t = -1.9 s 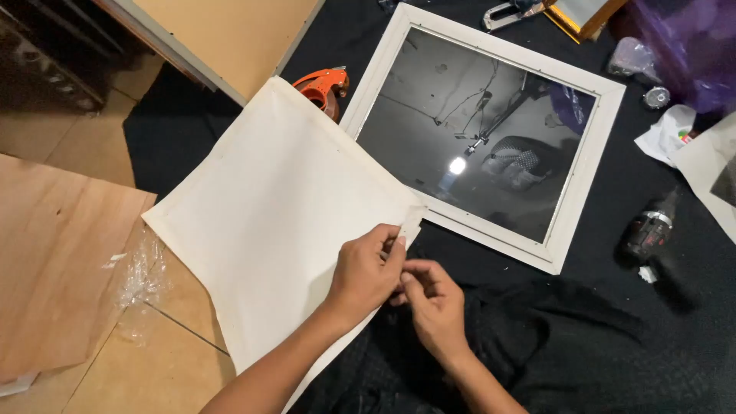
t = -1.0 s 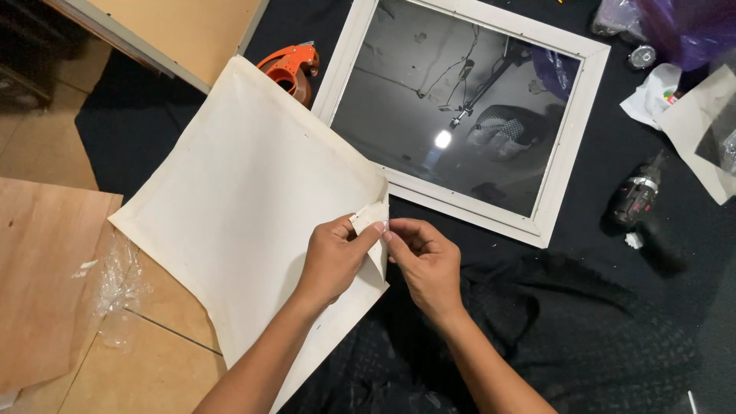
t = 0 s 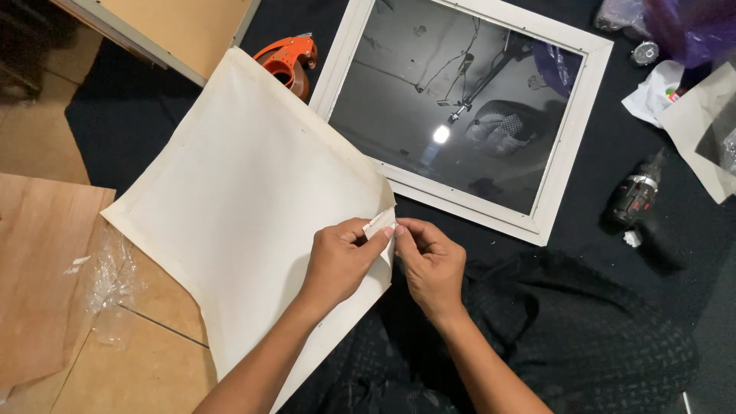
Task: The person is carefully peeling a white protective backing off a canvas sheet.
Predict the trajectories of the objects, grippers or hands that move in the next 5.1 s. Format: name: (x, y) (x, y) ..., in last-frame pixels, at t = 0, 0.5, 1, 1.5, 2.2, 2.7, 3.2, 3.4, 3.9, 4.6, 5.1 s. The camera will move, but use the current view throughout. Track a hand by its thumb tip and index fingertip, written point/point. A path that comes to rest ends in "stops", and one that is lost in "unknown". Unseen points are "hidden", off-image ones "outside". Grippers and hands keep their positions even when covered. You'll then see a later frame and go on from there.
left hand: (383, 234)/(384, 239) (376, 228)/(376, 235) (381, 231)/(384, 235) (377, 231)/(384, 238) (386, 233)/(381, 221) (390, 234)/(391, 215) (387, 229)/(383, 232) (390, 228)/(384, 233) (393, 225)/(385, 223) (400, 281)/(351, 216) (333, 296)/(334, 284)
right hand: (400, 228)/(397, 218) (389, 235)/(389, 229) (394, 228)/(394, 225) (400, 228)/(398, 224) (397, 231)/(394, 217) (400, 233)/(395, 225) (400, 234)/(393, 226) (401, 232)/(395, 225) (401, 232)/(397, 224) (370, 258)/(372, 246) (351, 275)/(351, 278)

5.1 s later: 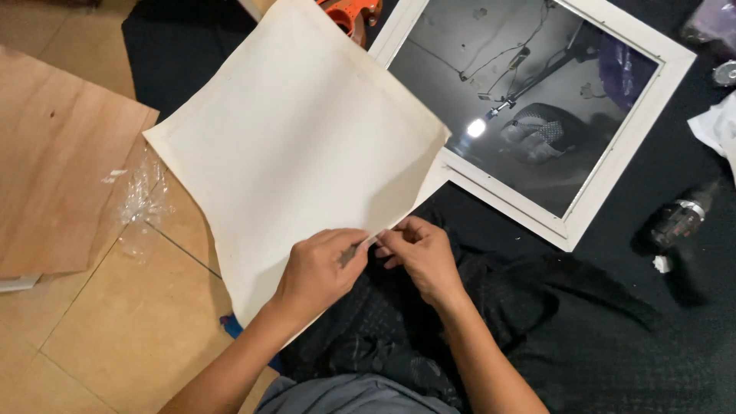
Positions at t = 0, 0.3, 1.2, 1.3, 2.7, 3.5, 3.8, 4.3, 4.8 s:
white canvas sheet with backing: (294, 155) (304, 151) (307, 161) (305, 161) (309, 154) (313, 151) (313, 151) (322, 148) (322, 150)
left hand: (365, 247)/(368, 237) (371, 275)/(353, 220) (357, 259)/(362, 256) (358, 257)/(363, 256) (377, 220)/(384, 229) (384, 218)/(387, 241) (385, 219)/(386, 240) (394, 244)/(394, 227) (389, 222)/(398, 222)
right hand: (382, 233)/(381, 237) (372, 237)/(372, 251) (368, 253)/(365, 259) (369, 252)/(366, 259) (389, 226)/(392, 221) (401, 223)/(398, 219) (402, 223)/(399, 220) (409, 219)/(404, 225) (393, 228)/(393, 218)

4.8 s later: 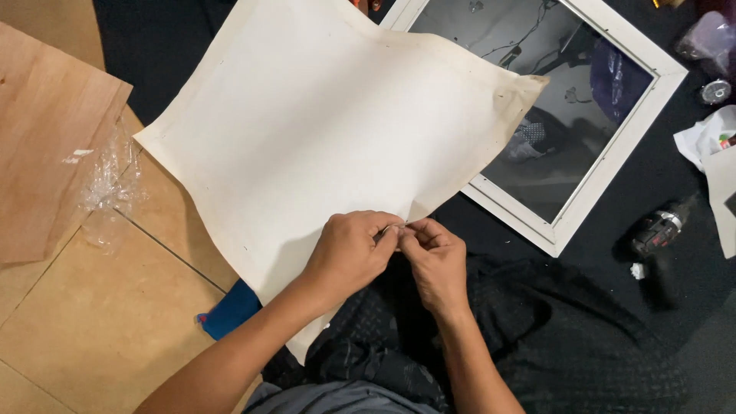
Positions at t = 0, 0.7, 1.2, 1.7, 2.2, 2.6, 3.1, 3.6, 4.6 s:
white canvas sheet with backing: (325, 144) (332, 145) (331, 145) (331, 144) (336, 145) (351, 147) (347, 129) (346, 136) (331, 139)
left hand: (395, 226)/(404, 226) (396, 224)/(401, 233) (393, 224)/(398, 231) (391, 226)/(397, 232) (396, 235)/(393, 224) (359, 339)/(349, 292) (348, 297)/(344, 302) (357, 276)/(354, 287) (354, 275)/(360, 276)
right hand: (396, 230)/(395, 219) (403, 228)/(398, 229) (406, 229)/(401, 227) (411, 229)/(405, 225) (412, 226)/(406, 230) (425, 202)/(422, 198) (373, 282)/(362, 294) (365, 292)/(372, 278) (368, 290)/(374, 296)

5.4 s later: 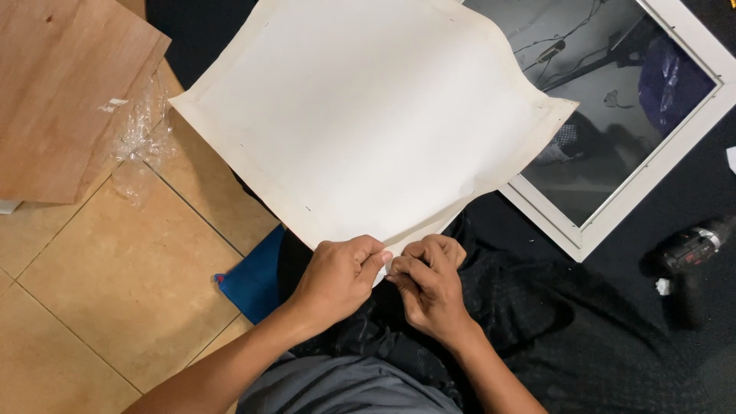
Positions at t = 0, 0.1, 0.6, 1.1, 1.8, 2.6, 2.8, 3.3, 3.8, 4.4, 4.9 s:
white canvas sheet with backing: (370, 113) (370, 112) (369, 113) (366, 116) (369, 117) (370, 122) (368, 113) (368, 104) (367, 109) (378, 114) (364, 129)
left hand: (380, 251)/(384, 261) (380, 251)/(383, 260) (373, 265)/(377, 268) (382, 264)/(369, 274) (393, 287)/(387, 272) (309, 229)/(320, 216) (317, 215)/(321, 212) (344, 211)/(346, 213) (336, 226)/(345, 206) (326, 207)/(346, 202) (287, 201)/(312, 195)
right hand: (386, 268)/(393, 277) (388, 269)/(393, 278) (386, 268)/(388, 273) (397, 263)/(394, 277) (395, 287)/(403, 286) (382, 287)/(381, 294) (350, 266)/(360, 241) (353, 228)/(347, 228) (358, 218)/(348, 232) (375, 223)/(358, 212) (429, 219)/(422, 201)

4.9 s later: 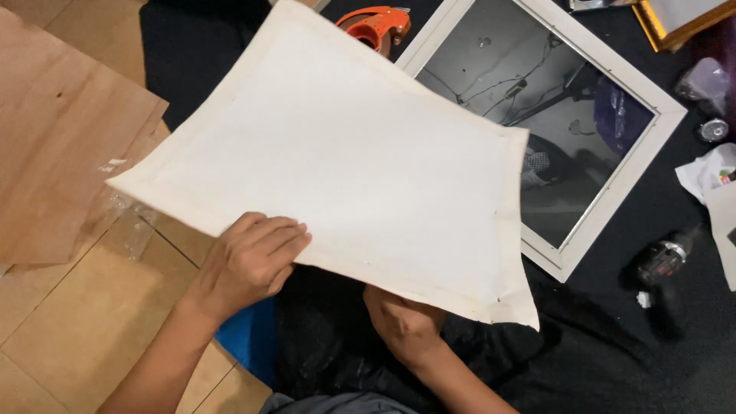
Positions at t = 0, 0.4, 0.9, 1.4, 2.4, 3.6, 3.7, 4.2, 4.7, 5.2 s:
white canvas sheet with backing: (351, 175) (319, 205) (365, 194) (381, 173) (385, 173) (384, 175) (383, 176) (366, 182) (370, 171) (367, 170)
left hand: (284, 243)/(307, 237) (318, 305)/(331, 297) (363, 297)/(366, 286) (334, 329)/(322, 344) (351, 316)/(352, 316) (346, 300)/(352, 301) (349, 308)/(351, 308) (318, 323)/(312, 283) (329, 284)/(321, 271) (337, 276)/(330, 273)
right hand: (415, 251)/(407, 235) (414, 276)/(413, 284) (365, 300)/(354, 314) (352, 312)/(345, 321) (359, 327)/(350, 325) (368, 306)/(379, 294) (362, 302)/(359, 288) (365, 287)/(361, 290) (354, 262)/(351, 259) (352, 263)/(345, 267)

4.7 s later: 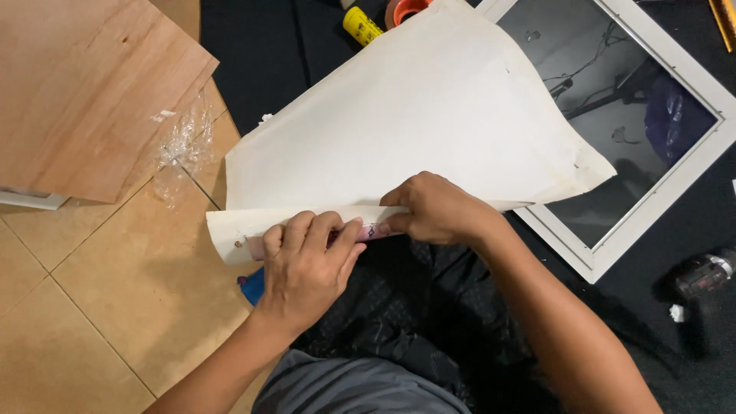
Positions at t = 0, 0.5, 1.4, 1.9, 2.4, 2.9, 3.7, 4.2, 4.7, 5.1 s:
left hand: (362, 242)/(355, 229) (367, 240)/(360, 236) (363, 248)/(359, 244) (362, 249)/(359, 247) (362, 249)/(360, 248) (362, 251)/(359, 248) (364, 252)/(360, 248) (365, 250)/(360, 248) (364, 252)/(360, 251) (364, 251)/(355, 254)
right hand: (386, 227)/(383, 225) (384, 228)/(376, 232) (380, 230)/(383, 242) (379, 233)/(381, 244) (383, 231)/(381, 243) (378, 238)/(372, 236) (381, 236)/(377, 239) (380, 235)/(377, 239) (380, 235)/(373, 238) (383, 241)/(378, 244)

